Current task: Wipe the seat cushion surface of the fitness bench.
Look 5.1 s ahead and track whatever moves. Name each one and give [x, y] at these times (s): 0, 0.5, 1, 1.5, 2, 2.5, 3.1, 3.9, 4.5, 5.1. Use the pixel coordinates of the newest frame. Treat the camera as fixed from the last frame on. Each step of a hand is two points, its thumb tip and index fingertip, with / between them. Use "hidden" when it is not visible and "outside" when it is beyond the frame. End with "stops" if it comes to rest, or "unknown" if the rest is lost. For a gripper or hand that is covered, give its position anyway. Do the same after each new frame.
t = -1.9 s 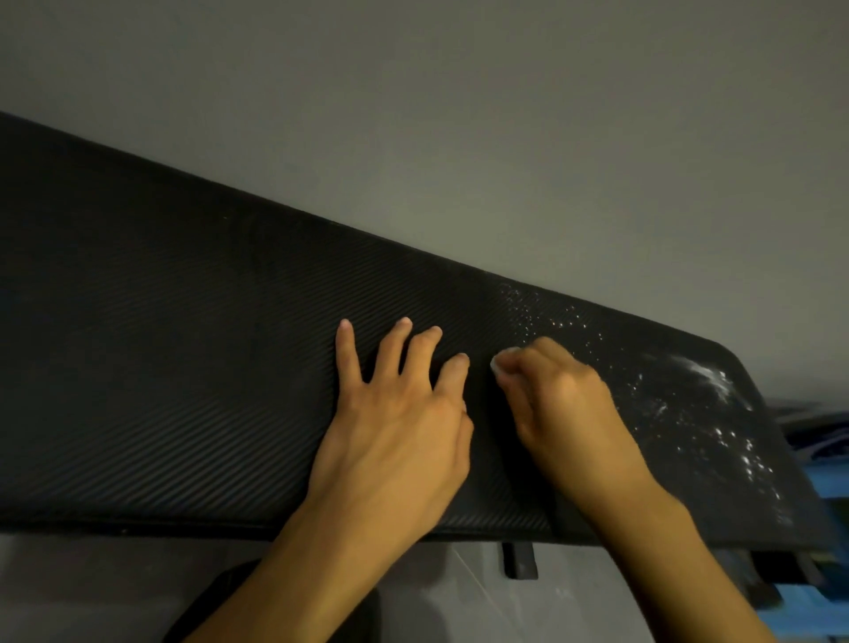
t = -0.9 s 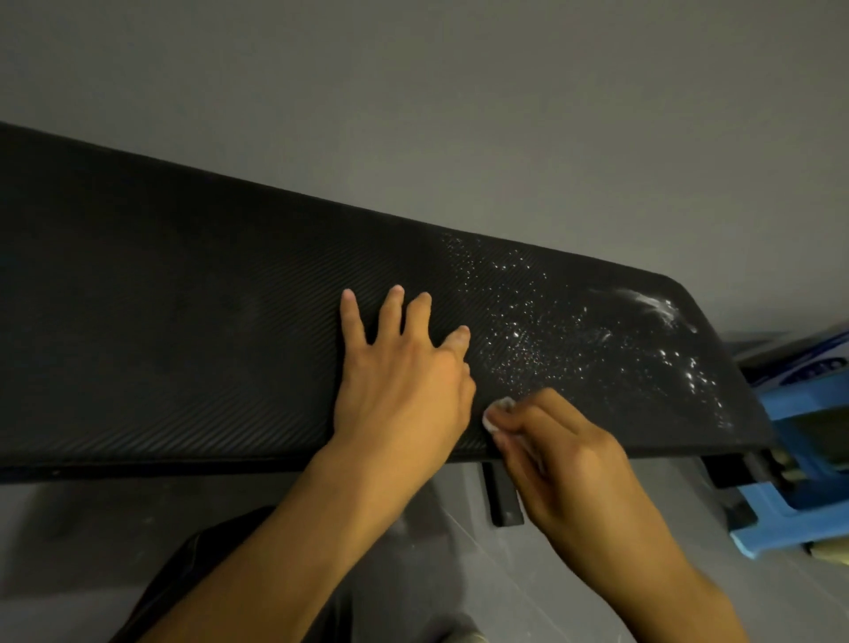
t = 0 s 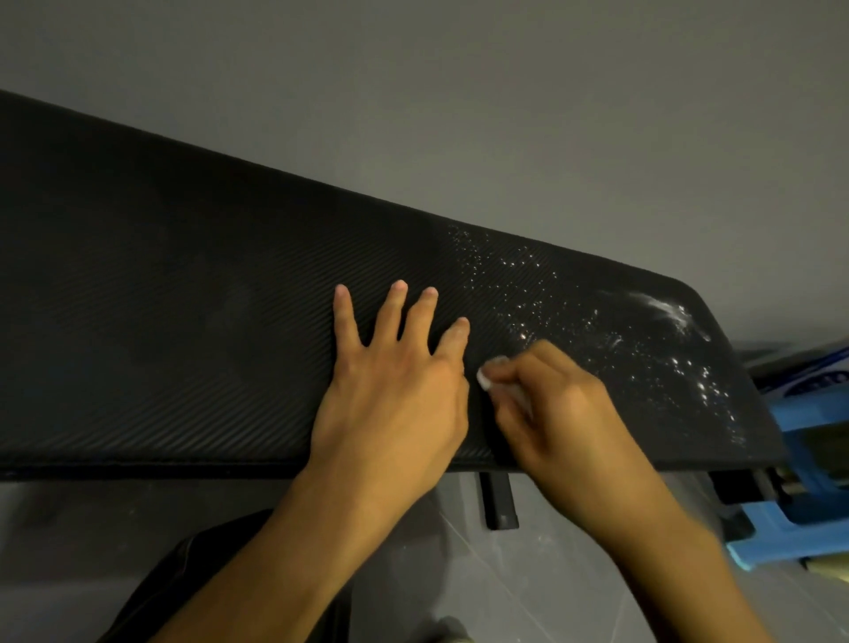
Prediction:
small crumpled white wipe: [491, 374] [485, 330] [473, 297] [467, 239] [500, 347] [534, 437] [552, 376] [546, 342] [526, 348] [527, 342]
left hand: [456, 367]/[451, 323] [451, 372]/[443, 331] [454, 365]/[426, 315] [454, 365]/[427, 318] [453, 363]/[428, 315] [468, 384]/[459, 358] [513, 395]/[494, 339] [515, 404]/[492, 344] [515, 403]/[482, 337] [516, 399]/[470, 326]
right hand: [495, 392]/[480, 375] [482, 336]/[470, 320] [471, 299]/[463, 287] [464, 232]/[462, 229] [503, 362]/[487, 347] [530, 458]/[524, 442] [551, 388]/[545, 371] [547, 342]/[539, 329] [531, 362]/[517, 345] [526, 345]/[518, 333]

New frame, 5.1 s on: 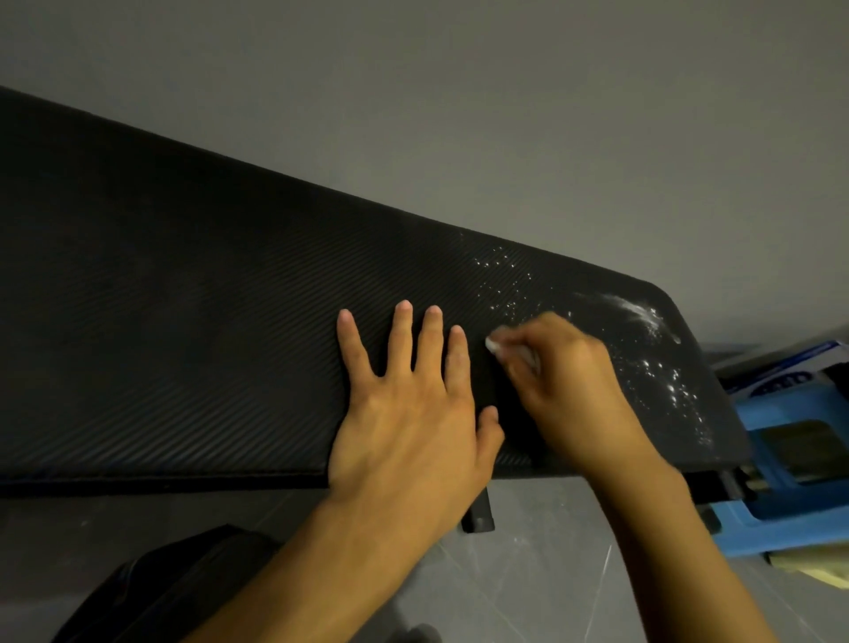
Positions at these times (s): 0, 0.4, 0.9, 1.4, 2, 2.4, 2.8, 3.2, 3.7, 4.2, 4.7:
small crumpled white wipe: [499, 345] [493, 340] [489, 306] [484, 262] [501, 377] [494, 318] [503, 265] [504, 249] [516, 269] [548, 346] [569, 375]
left hand: [486, 403]/[441, 328] [485, 404]/[438, 332] [481, 407]/[434, 340] [480, 410]/[434, 343] [480, 407]/[433, 343] [481, 413]/[435, 354] [529, 327]/[506, 272] [523, 330]/[494, 287] [519, 324]/[500, 280] [523, 335]/[511, 293] [529, 347]/[514, 324]
right hand: [498, 348]/[490, 335] [496, 348]/[484, 332] [489, 300]/[482, 293] [482, 256]/[479, 254] [504, 400]/[487, 380] [497, 319]/[489, 306] [507, 273]/[494, 263] [506, 246]/[492, 241] [514, 264]/[501, 260] [551, 344]/[533, 336] [571, 384]/[555, 376]

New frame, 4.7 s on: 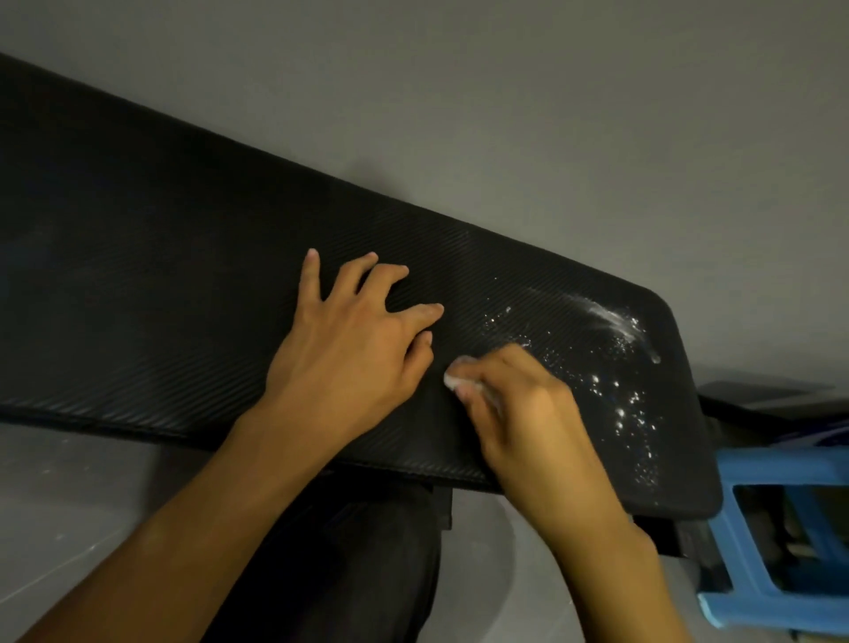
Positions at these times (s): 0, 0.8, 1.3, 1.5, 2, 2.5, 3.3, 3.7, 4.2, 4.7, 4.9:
small crumpled white wipe: [460, 375] [487, 447] [488, 399] [487, 294] [489, 266] [465, 234] [522, 450] [533, 447] [527, 397] [520, 364] [522, 282]
left hand: [425, 338]/[431, 312] [466, 333]/[476, 283] [459, 339]/[459, 296] [458, 344]/[448, 298] [459, 343]/[443, 295] [458, 341]/[436, 288] [485, 386]/[492, 344] [495, 381]/[497, 343] [492, 381]/[482, 335] [493, 380]/[473, 329] [491, 381]/[475, 330]
right hand: [459, 385]/[445, 374] [494, 465]/[474, 441] [482, 412]/[469, 396] [487, 284]/[485, 277] [486, 257]/[489, 252] [463, 228]/[462, 228] [516, 463]/[506, 449] [525, 461]/[518, 451] [522, 407]/[513, 396] [516, 361]/[511, 352] [520, 272]/[520, 269]

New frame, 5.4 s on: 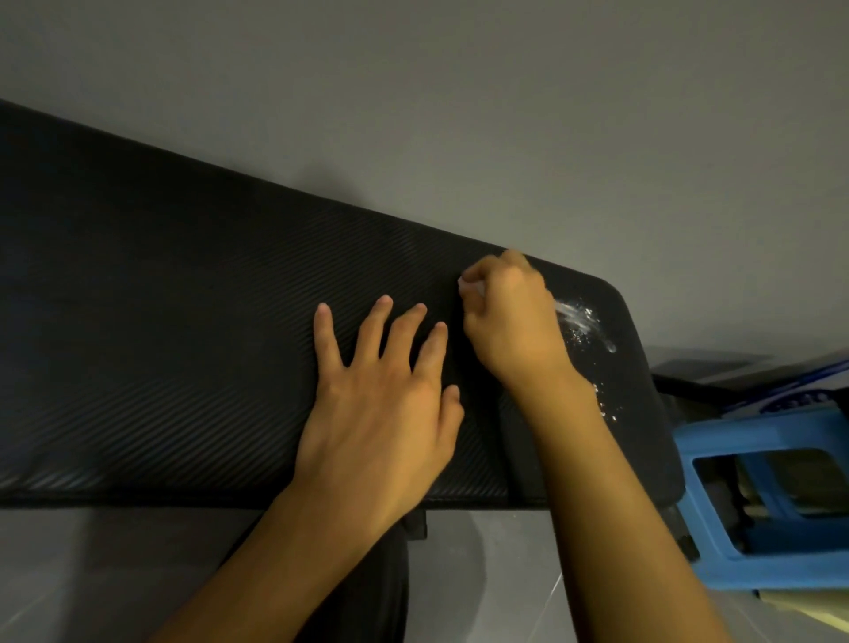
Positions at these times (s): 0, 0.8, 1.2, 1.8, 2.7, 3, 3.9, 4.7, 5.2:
small crumpled white wipe: [468, 284] [512, 433] [484, 372] [530, 473] [532, 370] [537, 423] [552, 447] [628, 441] [588, 421]
left hand: [447, 389]/[428, 332] [445, 390]/[446, 348] [448, 395]/[442, 349] [443, 393]/[441, 351] [451, 400]/[449, 357] [448, 406]/[454, 367] [462, 454]/[491, 401] [531, 447]/[531, 402] [531, 448]/[530, 401]
right hand: [467, 277]/[465, 273] [506, 443]/[501, 440] [484, 373]/[476, 368] [517, 495]/[516, 483] [530, 377]/[525, 368] [529, 436]/[525, 428] [545, 460]/[539, 445] [622, 455]/[618, 440] [584, 432]/[580, 424]

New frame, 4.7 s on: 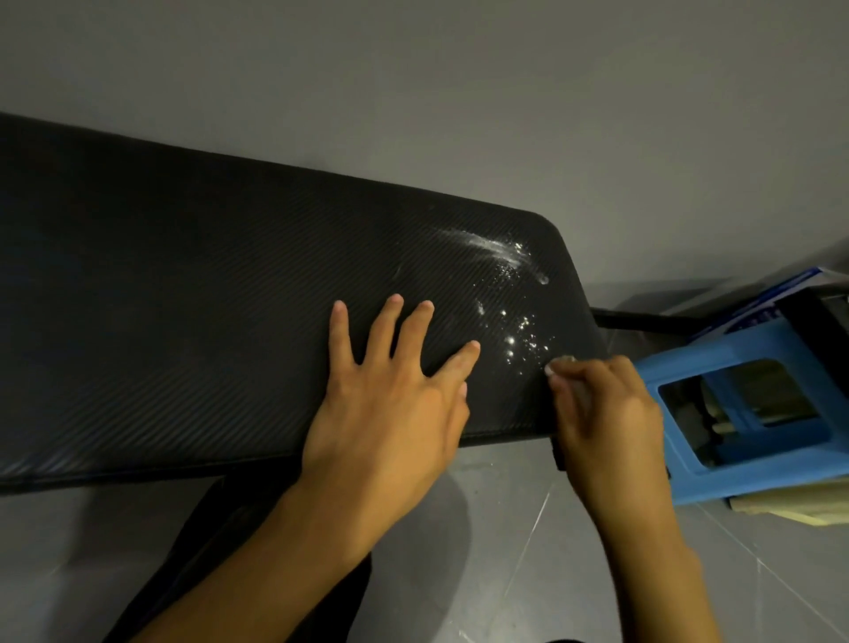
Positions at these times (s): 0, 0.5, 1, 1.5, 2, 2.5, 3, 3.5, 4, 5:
small crumpled white wipe: [558, 369] [516, 353] [494, 370] [512, 360] [515, 317] [519, 304] [481, 305] [475, 330] [469, 354] [514, 301]
left hand: [455, 385]/[458, 343] [455, 386]/[458, 342] [455, 388]/[457, 343] [450, 383]/[444, 338] [446, 384]/[439, 335] [447, 387]/[438, 337] [448, 387]/[438, 336] [449, 387]/[437, 336] [460, 402]/[408, 321] [462, 406]/[410, 327]
right hand: [554, 383]/[550, 369] [513, 365]/[509, 358] [489, 389]/[484, 380] [510, 375]/[504, 364] [512, 323]/[510, 316] [514, 305]/[511, 301] [480, 310]/[476, 303] [469, 347]/[461, 341] [469, 367]/[458, 356] [509, 310]/[509, 303]

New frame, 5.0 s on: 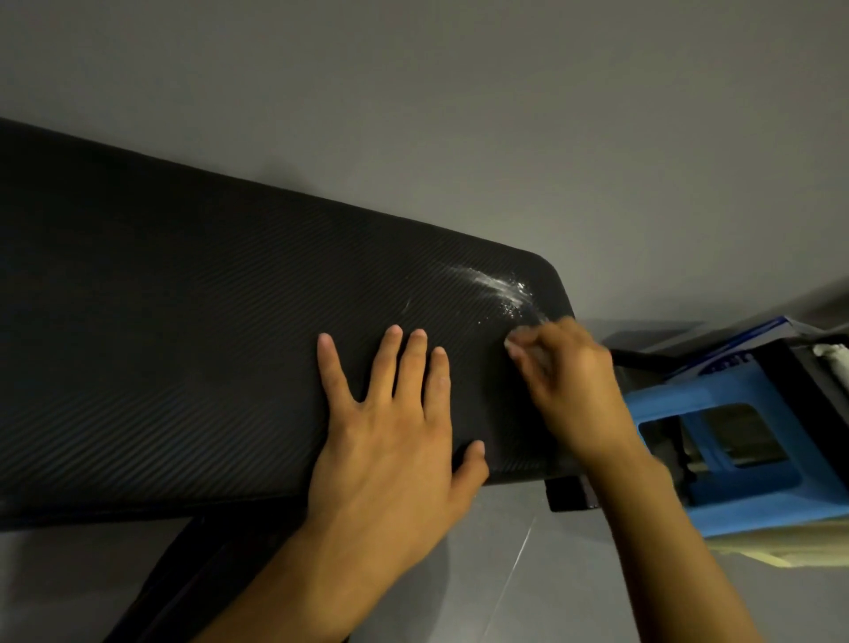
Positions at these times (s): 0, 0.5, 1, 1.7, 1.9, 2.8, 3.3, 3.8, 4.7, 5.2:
small crumpled white wipe: [517, 341] [518, 312] [527, 314] [521, 286] [512, 300] [486, 304] [482, 292] [502, 285] [502, 305] [482, 311]
left hand: [466, 446]/[416, 362] [469, 443]/[431, 366] [503, 390]/[489, 337] [497, 399]/[488, 348] [496, 399]/[488, 347] [497, 400]/[488, 348] [498, 400]/[488, 348] [498, 400]/[484, 351] [493, 400]/[466, 357] [482, 405]/[467, 349]
right hand: [513, 349]/[512, 342] [517, 313]/[514, 308] [528, 324]/[521, 315] [527, 288]/[518, 278] [513, 314]/[504, 302] [488, 316]/[477, 304] [480, 307]/[470, 295] [504, 293]/[492, 287] [501, 310]/[493, 303] [482, 316]/[474, 307]

